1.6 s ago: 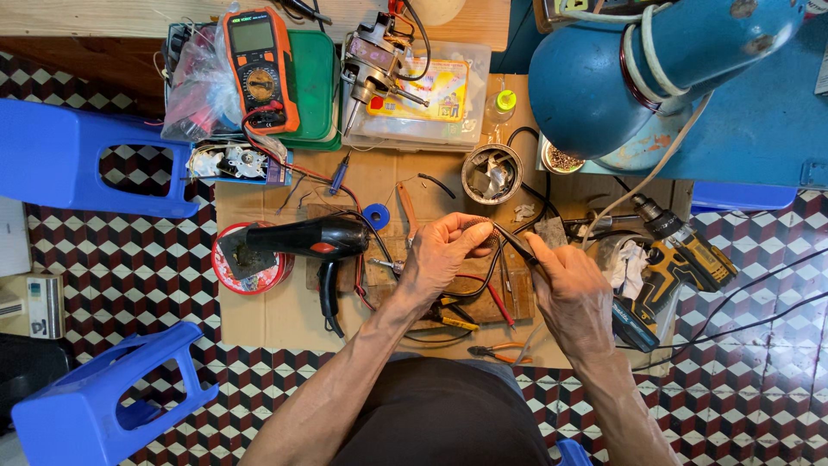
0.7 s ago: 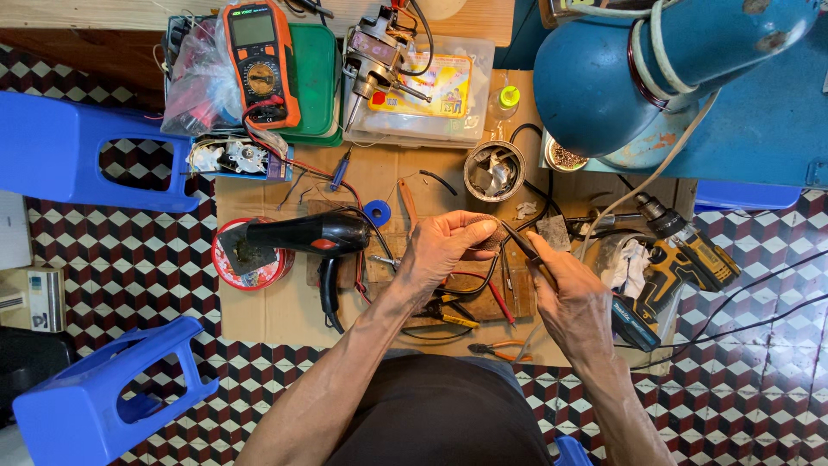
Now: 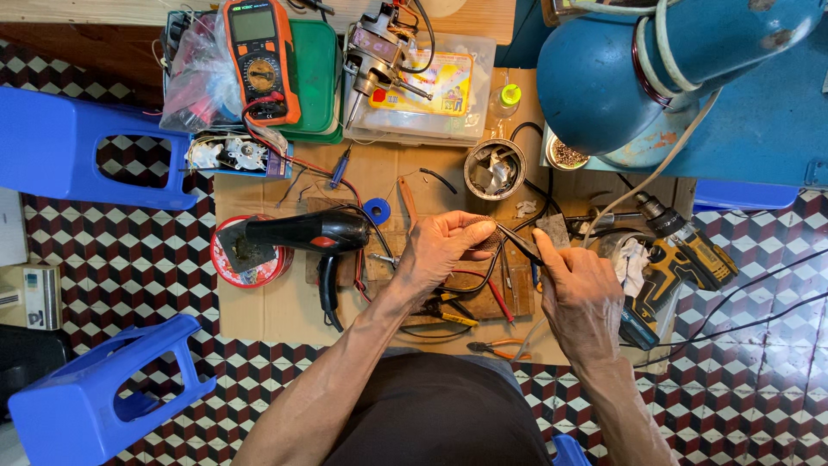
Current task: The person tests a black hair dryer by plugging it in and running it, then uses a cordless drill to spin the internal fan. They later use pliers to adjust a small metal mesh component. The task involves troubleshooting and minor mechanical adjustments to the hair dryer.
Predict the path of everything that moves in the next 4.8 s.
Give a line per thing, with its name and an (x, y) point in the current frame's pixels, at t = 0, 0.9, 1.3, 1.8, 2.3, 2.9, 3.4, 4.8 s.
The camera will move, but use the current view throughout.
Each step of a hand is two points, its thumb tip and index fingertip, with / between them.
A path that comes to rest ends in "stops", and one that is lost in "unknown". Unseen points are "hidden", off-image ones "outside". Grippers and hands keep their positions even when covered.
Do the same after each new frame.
needle-nose pliers with yellow-orange handles: (534, 256) (536, 275) (528, 282) (524, 292) (545, 276) (528, 279) (534, 272) (523, 254)
small round metal mesh: (490, 225) (498, 236) (499, 244) (492, 248) (495, 245) (491, 247) (478, 231) (473, 218)
left hand: (486, 224)/(492, 223) (488, 228)/(499, 226) (491, 237)/(503, 237) (485, 245)/(496, 248) (482, 237)/(497, 239) (482, 236)/(492, 237) (482, 231)/(489, 226) (478, 228)/(481, 220)
right hand: (542, 269)/(537, 232) (531, 289)/(514, 282) (526, 294)/(508, 293) (530, 298)/(523, 325) (548, 290)/(523, 290) (525, 286)/(520, 261) (529, 283)/(528, 254) (531, 272)/(526, 237)

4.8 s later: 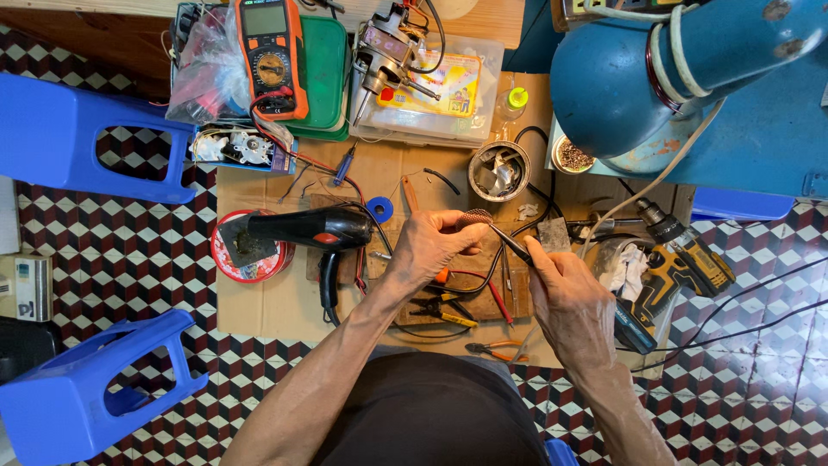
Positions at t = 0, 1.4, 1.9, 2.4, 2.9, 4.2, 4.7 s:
left hand: (482, 230)/(485, 221) (482, 206)/(491, 208) (483, 205)/(491, 207) (486, 207)/(494, 209) (488, 210)/(495, 209) (481, 216)/(484, 211) (485, 217)/(485, 215)
right hand: (533, 274)/(529, 240) (520, 274)/(523, 243) (519, 278)/(519, 248) (524, 279)/(521, 250) (525, 279)/(524, 248) (507, 275)/(507, 250) (506, 270)/(508, 249)

